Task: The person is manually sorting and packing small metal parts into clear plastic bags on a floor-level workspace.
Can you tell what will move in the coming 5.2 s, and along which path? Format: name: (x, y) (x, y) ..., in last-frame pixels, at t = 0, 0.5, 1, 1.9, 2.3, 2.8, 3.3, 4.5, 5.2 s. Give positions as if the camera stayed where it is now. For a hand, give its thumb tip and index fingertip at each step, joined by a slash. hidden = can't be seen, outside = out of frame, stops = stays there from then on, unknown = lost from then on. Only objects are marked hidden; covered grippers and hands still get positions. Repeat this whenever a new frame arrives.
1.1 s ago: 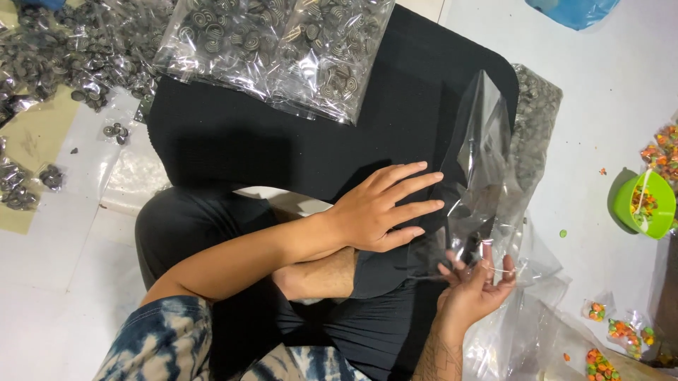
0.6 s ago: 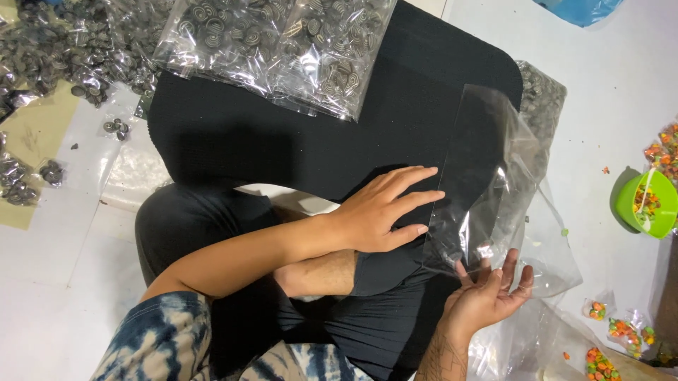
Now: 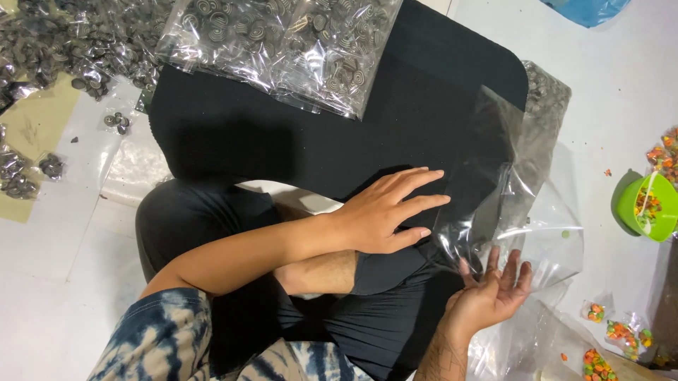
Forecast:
empty clear plastic bag: (504, 196) (494, 193) (492, 199) (444, 175) (455, 172) (490, 179) (438, 169) (491, 171) (491, 171)
left hand: (423, 233)/(444, 199) (424, 221)/(430, 168) (424, 218)/(431, 161) (401, 184)/(377, 120) (412, 193)/(399, 123) (426, 251)/(449, 210) (447, 234)/(463, 195) (455, 243)/(481, 211) (463, 228)/(476, 215)
right hand: (493, 272)/(527, 263) (490, 274)/(528, 258) (477, 276)/(497, 255) (471, 268)/(509, 259) (467, 273)/(493, 263) (460, 275)/(493, 261) (451, 271)/(482, 252) (458, 268)/(512, 260) (460, 266)/(509, 257)

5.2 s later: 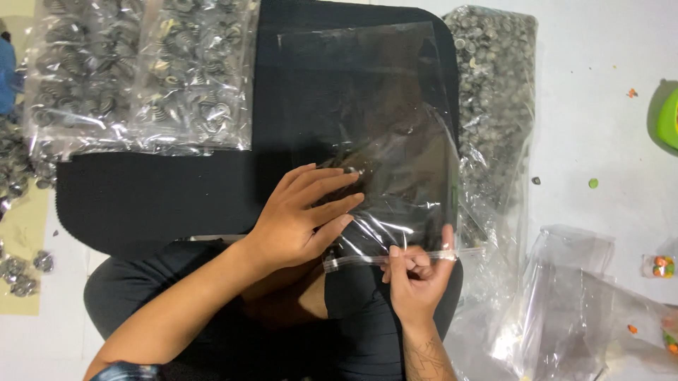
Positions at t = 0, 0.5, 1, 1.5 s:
empty clear plastic bag: (379, 146) (344, 148) (315, 142) (317, 130)
left hand: (347, 221)/(359, 202) (338, 237)/(345, 217) (320, 249)/(328, 231) (346, 250)/(351, 230)
right hand: (396, 253)/(448, 228) (374, 263)/(364, 246) (331, 189)/(334, 139) (326, 172)/(337, 116)

